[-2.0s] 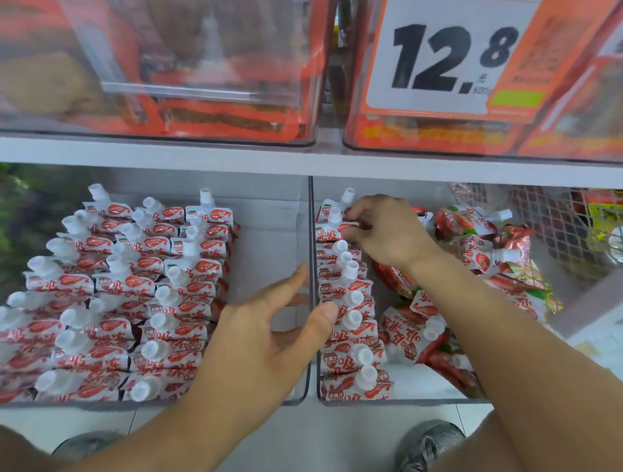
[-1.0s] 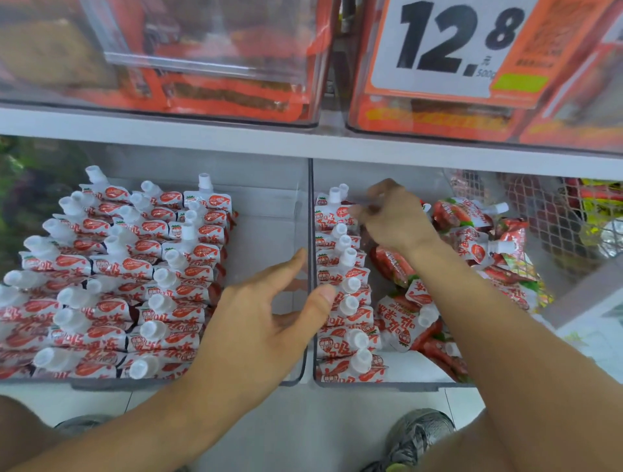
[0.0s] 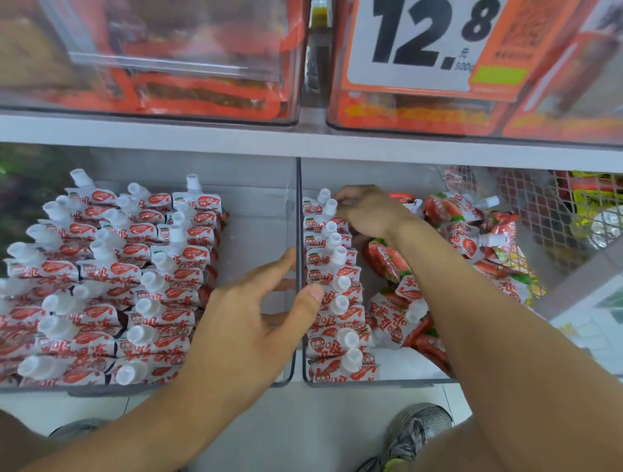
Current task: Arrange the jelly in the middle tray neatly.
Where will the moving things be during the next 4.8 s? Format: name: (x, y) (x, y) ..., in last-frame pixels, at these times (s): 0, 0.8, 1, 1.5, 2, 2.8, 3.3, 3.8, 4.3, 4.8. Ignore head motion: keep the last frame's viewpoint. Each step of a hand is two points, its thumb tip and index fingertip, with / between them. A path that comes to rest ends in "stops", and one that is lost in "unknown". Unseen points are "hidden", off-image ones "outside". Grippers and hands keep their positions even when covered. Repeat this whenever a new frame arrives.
red and white jelly pouch: (393, 318) (393, 318) (388, 321) (453, 290) (424, 305) (449, 370) (443, 370) (438, 362) (445, 364) (439, 362)
red and white jelly pouch: (409, 287) (477, 286) (492, 285) (530, 284) (539, 283) (475, 302) (423, 335) (432, 345) (441, 345) (435, 342)
red and white jelly pouch: (433, 348) (433, 348) (433, 348) (433, 348) (433, 348) (433, 348) (433, 348) (433, 348) (452, 346) (473, 344)
left hand: (322, 291)/(315, 244) (333, 287)/(303, 241) (361, 268)/(336, 177) (456, 341)/(451, 275) (423, 307)/(412, 294) (474, 393)/(417, 369) (418, 379)/(423, 351) (451, 353)/(433, 330) (452, 355)/(434, 340) (446, 352)/(435, 338)
right hand: (330, 204)/(324, 204) (382, 344)/(381, 296) (382, 364)/(371, 313) (463, 287)/(443, 274) (517, 267)/(516, 232) (461, 280)/(460, 275) (412, 325)/(404, 318) (469, 318)/(454, 286) (445, 368)/(402, 329) (478, 353)/(470, 332)

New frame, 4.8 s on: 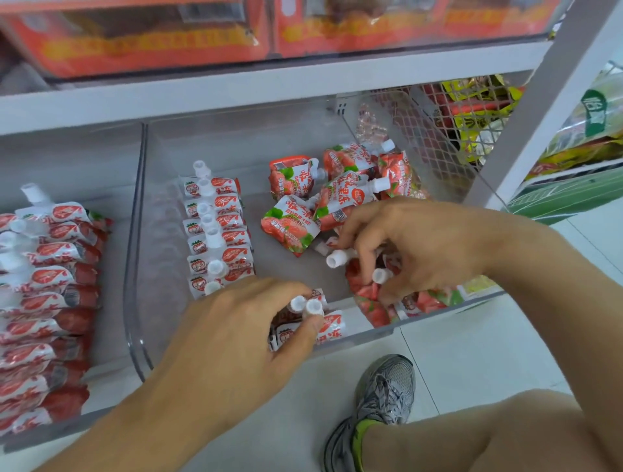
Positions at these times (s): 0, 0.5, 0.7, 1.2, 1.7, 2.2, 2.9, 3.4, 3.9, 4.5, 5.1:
red and white jelly pouch: (316, 328) (319, 330) (316, 329) (311, 323) (311, 323) (311, 323) (311, 323) (334, 329) (333, 332) (312, 336) (312, 336)
red and white jelly pouch: (295, 310) (301, 311) (300, 308) (303, 304) (307, 299) (311, 294) (299, 290) (297, 300) (293, 310) (308, 312) (296, 315)
red and white jelly pouch: (370, 297) (359, 259) (364, 211) (321, 254) (335, 240) (355, 213) (362, 215) (326, 213) (286, 275) (305, 285) (288, 283)
left hand: (321, 316)/(317, 303) (322, 315)/(315, 304) (330, 315)/(315, 277) (349, 226)/(329, 221) (340, 243)/(318, 220) (357, 242)/(338, 208) (310, 298)/(296, 261) (334, 327)/(326, 310) (348, 406)/(327, 322) (334, 304)/(325, 270) (230, 349)/(205, 261)
right hand: (373, 304)/(361, 286) (380, 250)/(391, 239) (392, 194)/(401, 194) (332, 209)/(332, 211) (366, 228)/(340, 203) (386, 194)/(366, 221) (383, 190)/(371, 205) (341, 187)/(341, 200) (296, 291)/(279, 259) (339, 298)/(317, 266) (335, 338)/(298, 266)

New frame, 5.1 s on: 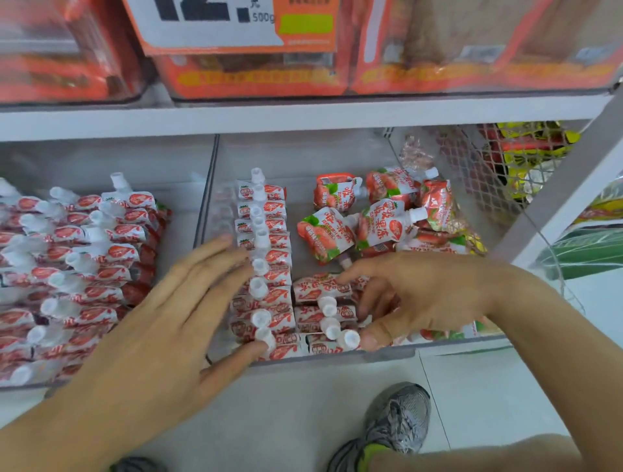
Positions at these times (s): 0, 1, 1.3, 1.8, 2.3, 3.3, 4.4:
red and white jelly pouch: (325, 234) (325, 234) (325, 234) (325, 234) (320, 234) (308, 270) (326, 270)
red and white jelly pouch: hidden hidden hidden hidden hidden (311, 227) (325, 227)
left hand: (264, 341)/(254, 258) (269, 336)/(243, 264) (266, 336)/(248, 272) (265, 335)/(249, 273) (266, 341)/(253, 288) (263, 342)/(251, 297) (331, 272)/(334, 260)
right hand: (362, 348)/(332, 276) (320, 290)/(309, 263) (299, 282)/(300, 286) (305, 270)/(307, 288) (320, 240)/(334, 211) (297, 272)/(309, 275) (328, 232)/(341, 217)

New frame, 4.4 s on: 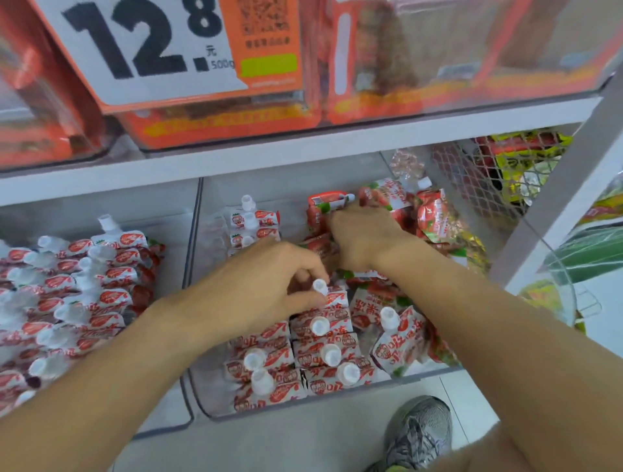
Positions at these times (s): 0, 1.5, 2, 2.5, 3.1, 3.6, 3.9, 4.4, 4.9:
red and white jelly pouch: (321, 248) (322, 259) (328, 270) (318, 279) (322, 277) (326, 279) (325, 278) (326, 277) (320, 278)
red and white jelly pouch: (370, 237) (370, 237) (370, 237) (363, 279) (389, 227) (332, 250) (336, 228) (333, 248) (315, 260)
left hand: (330, 300)/(332, 286) (339, 295)/(331, 288) (335, 293)/(313, 293) (338, 279)/(332, 262) (340, 264)/(331, 233) (342, 287)/(323, 272) (338, 289)/(329, 275) (339, 290)/(325, 274) (340, 302)/(327, 214)
right hand: (325, 253)/(336, 236) (316, 268)/(299, 259) (308, 204)/(313, 230) (346, 302)/(325, 246) (391, 208)/(394, 175) (327, 236)/(322, 227) (340, 235)/(338, 219) (326, 254)/(326, 246) (324, 257)/(304, 250)

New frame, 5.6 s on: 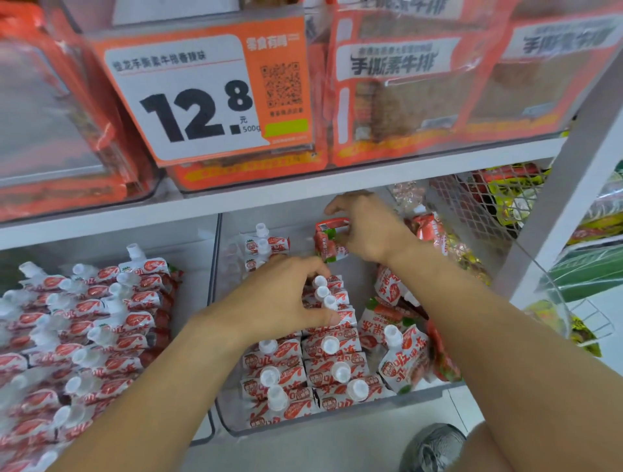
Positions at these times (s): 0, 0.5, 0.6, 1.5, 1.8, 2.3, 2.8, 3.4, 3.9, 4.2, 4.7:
red and white jelly pouch: (332, 238) (328, 243) (329, 212) (309, 256) (295, 257) (291, 268) (293, 268) (307, 264) (315, 262) (320, 266) (320, 264)
red and white jelly pouch: (387, 223) (387, 223) (387, 223) (387, 223) (387, 223) (387, 223) (376, 233) (371, 238) (363, 216) (306, 256) (321, 251)
left hand: (344, 319)/(335, 283) (354, 319)/(334, 290) (353, 313)/(326, 286) (225, 323)/(214, 254) (229, 320)/(217, 253) (229, 318)/(215, 253) (239, 310)/(215, 259) (360, 258)/(351, 244) (321, 271)/(307, 271) (319, 276)/(307, 232) (318, 277)/(328, 247)
right hand: (341, 235)/(329, 212) (329, 253)/(333, 226) (322, 223)/(336, 206) (314, 261)/(321, 252) (298, 259)/(303, 253) (292, 240)/(298, 247) (357, 188)/(352, 188) (374, 268)/(372, 213) (356, 232)/(365, 207) (324, 249)/(310, 244) (407, 312)/(365, 250)

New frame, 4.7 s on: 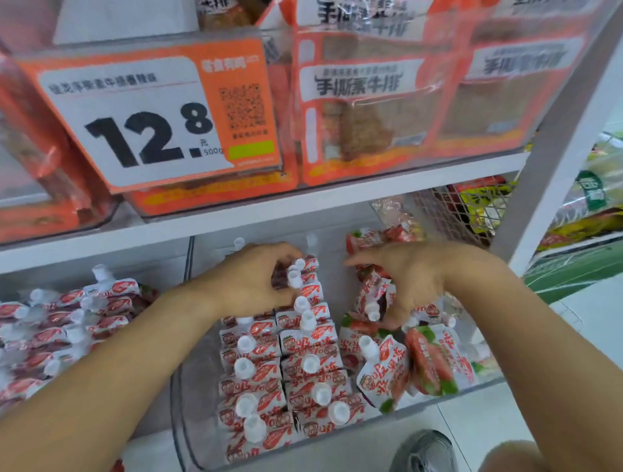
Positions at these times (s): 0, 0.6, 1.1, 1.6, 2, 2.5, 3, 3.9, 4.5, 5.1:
red and white jelly pouch: (373, 295) (312, 228) (293, 248) (277, 249) (280, 254) (285, 253) (285, 253) (285, 253) hidden hidden
red and white jelly pouch: (383, 371) (383, 371) (383, 371) (383, 371) (383, 371) (381, 370) (386, 301) (419, 305) (439, 312) (384, 291)
red and white jelly pouch: (357, 339) (357, 339) (357, 339) (357, 339) (357, 339) (357, 339) (357, 339) (365, 344) (350, 303) (337, 303)
left hand: (299, 293)/(308, 261) (301, 292)/(308, 266) (206, 327)/(199, 254) (205, 329)/(193, 265) (211, 331)/(194, 265) (211, 339)/(196, 268) (246, 322)/(251, 272) (375, 336)/(355, 314) (356, 300)/(326, 265) (339, 314)/(325, 281)
right hand: (389, 325)/(346, 262) (321, 232)/(322, 223) (306, 245)/(314, 237) (287, 235)/(288, 246) (286, 239)/(283, 250) (364, 330)/(346, 323) (401, 270)/(411, 263) (405, 308)/(428, 249) (430, 314)/(444, 257) (376, 288)/(389, 243)

